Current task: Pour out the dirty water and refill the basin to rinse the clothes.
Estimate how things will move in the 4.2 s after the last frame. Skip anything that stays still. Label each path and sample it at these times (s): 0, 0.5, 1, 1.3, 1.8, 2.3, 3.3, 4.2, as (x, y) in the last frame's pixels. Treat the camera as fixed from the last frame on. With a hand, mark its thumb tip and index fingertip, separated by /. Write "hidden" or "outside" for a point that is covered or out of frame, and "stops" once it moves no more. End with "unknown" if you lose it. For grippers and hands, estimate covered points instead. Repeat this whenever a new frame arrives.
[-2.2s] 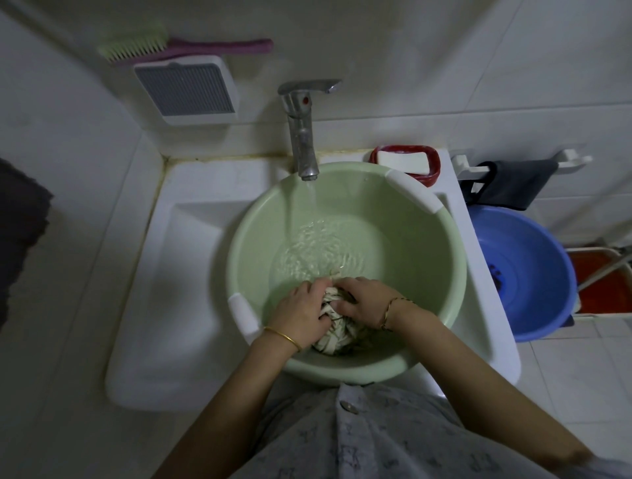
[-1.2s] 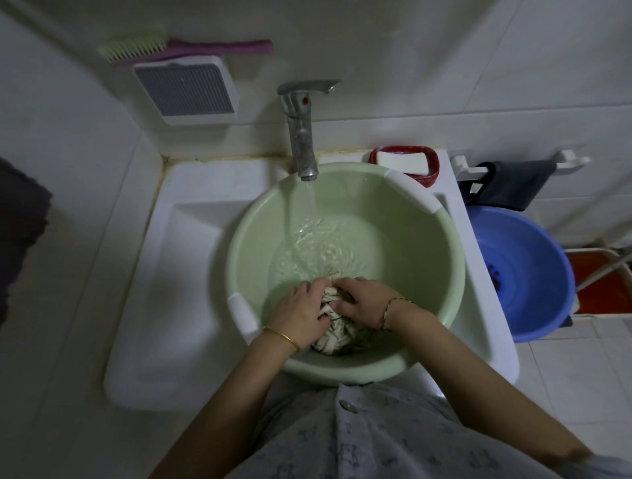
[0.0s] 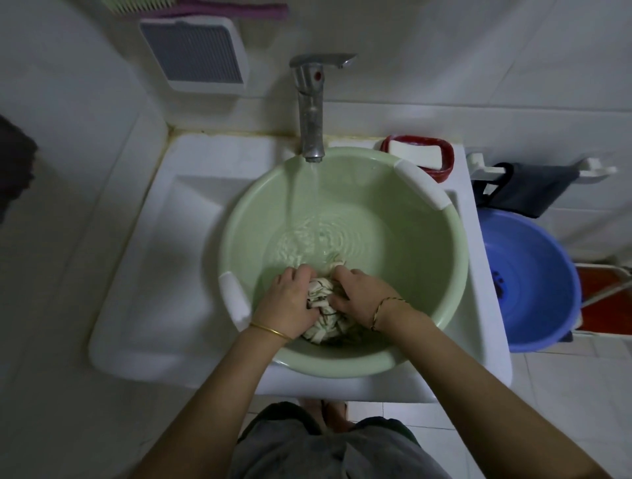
left hand: (316, 308)/(313, 275) (316, 309)/(314, 276) (322, 309)/(320, 274) (322, 305)/(322, 272) (323, 297)/(325, 271) stops
right hand: (327, 295)/(335, 279) (320, 310)/(329, 279) (332, 305)/(336, 274) (333, 301)/(338, 271) (333, 297)/(340, 269) stops

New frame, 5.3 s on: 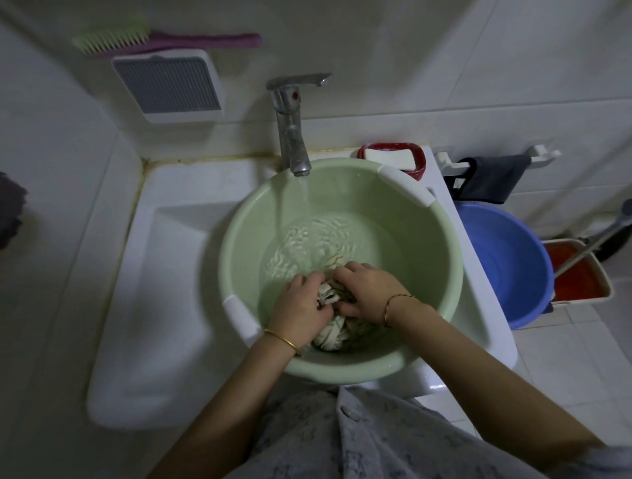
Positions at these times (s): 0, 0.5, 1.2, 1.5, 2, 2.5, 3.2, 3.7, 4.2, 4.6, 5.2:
chrome faucet lever: (298, 81) (298, 81) (298, 81) (298, 81) (298, 81) (298, 81) (298, 81) (298, 81) (298, 84) (305, 92) (306, 95)
left hand: (328, 306)/(322, 280) (329, 305)/(323, 279) (329, 305)/(323, 279) (327, 304)/(322, 278) (328, 305)/(323, 279) (328, 306)/(322, 281) (328, 306)/(323, 280) (315, 277)/(307, 245) (316, 152)/(310, 83) (335, 164)/(346, 106) (331, 302)/(326, 272)
right hand: (333, 304)/(335, 278) (333, 305)/(336, 279) (333, 305)/(336, 279) (334, 304)/(338, 278) (335, 304)/(338, 279) (334, 304)/(339, 279) (335, 303)/(338, 278) (334, 301)/(338, 276) (356, 271)/(353, 259) (355, 261)/(350, 251) (340, 262)/(346, 264)

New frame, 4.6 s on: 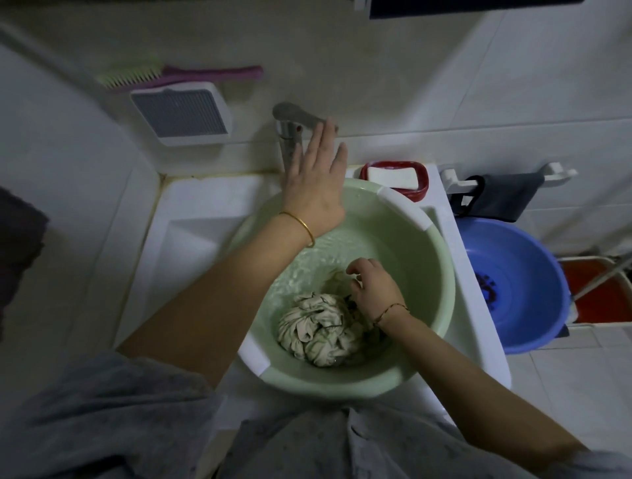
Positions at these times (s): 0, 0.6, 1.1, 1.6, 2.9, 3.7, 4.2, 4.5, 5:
cream patterned garment: (326, 326) (332, 323) (317, 279) (320, 293) (329, 307) (331, 297) (332, 284) (316, 280) (322, 282)
left hand: (330, 188)/(341, 133) (325, 319)/(323, 288) (246, 250)/(256, 241) (320, 290)/(304, 256) (321, 278)/(307, 263) (321, 257)/(331, 266) (316, 273)/(309, 258) (275, 228)/(273, 236) (320, 298)/(303, 255)
right hand: (351, 279)/(347, 269) (339, 278)/(346, 279) (383, 194)/(386, 204) (329, 281)/(323, 243) (331, 279)/(323, 256) (319, 236)/(336, 251) (328, 302)/(334, 279) (370, 302)/(367, 292) (322, 291)/(322, 253)

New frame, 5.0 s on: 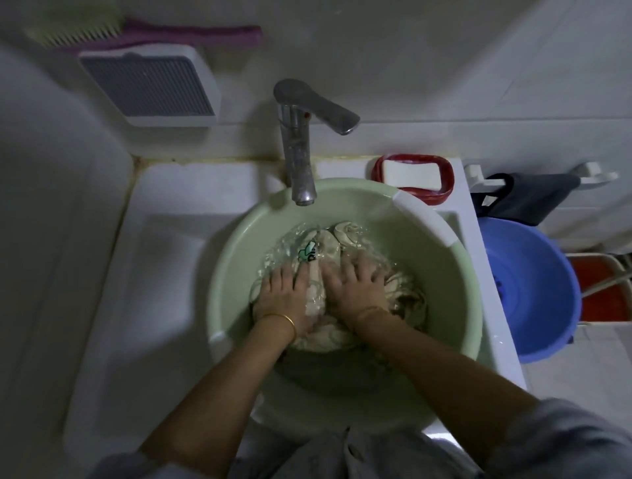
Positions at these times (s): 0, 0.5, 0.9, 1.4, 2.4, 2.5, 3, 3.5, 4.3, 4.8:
cream patterned garment: (324, 291) (333, 297) (339, 308) (332, 313) (330, 324) (334, 318) (328, 327) (322, 311) (336, 313) (334, 320)
left hand: (321, 310)/(303, 258) (310, 291)/(298, 248) (311, 256)/(333, 263) (317, 289)/(313, 243) (320, 259)/(333, 267) (326, 261)/(342, 270) (303, 295)/(299, 270) (305, 280)/(293, 269) stops
right hand: (324, 302)/(324, 258) (359, 280)/(365, 256) (303, 255)/(320, 285) (331, 276)/(341, 231) (306, 255)/(316, 266) (329, 245)/(337, 259) (320, 291)/(327, 255) (344, 279)/(355, 249) (357, 285)/(378, 283) (376, 269)/(374, 267)

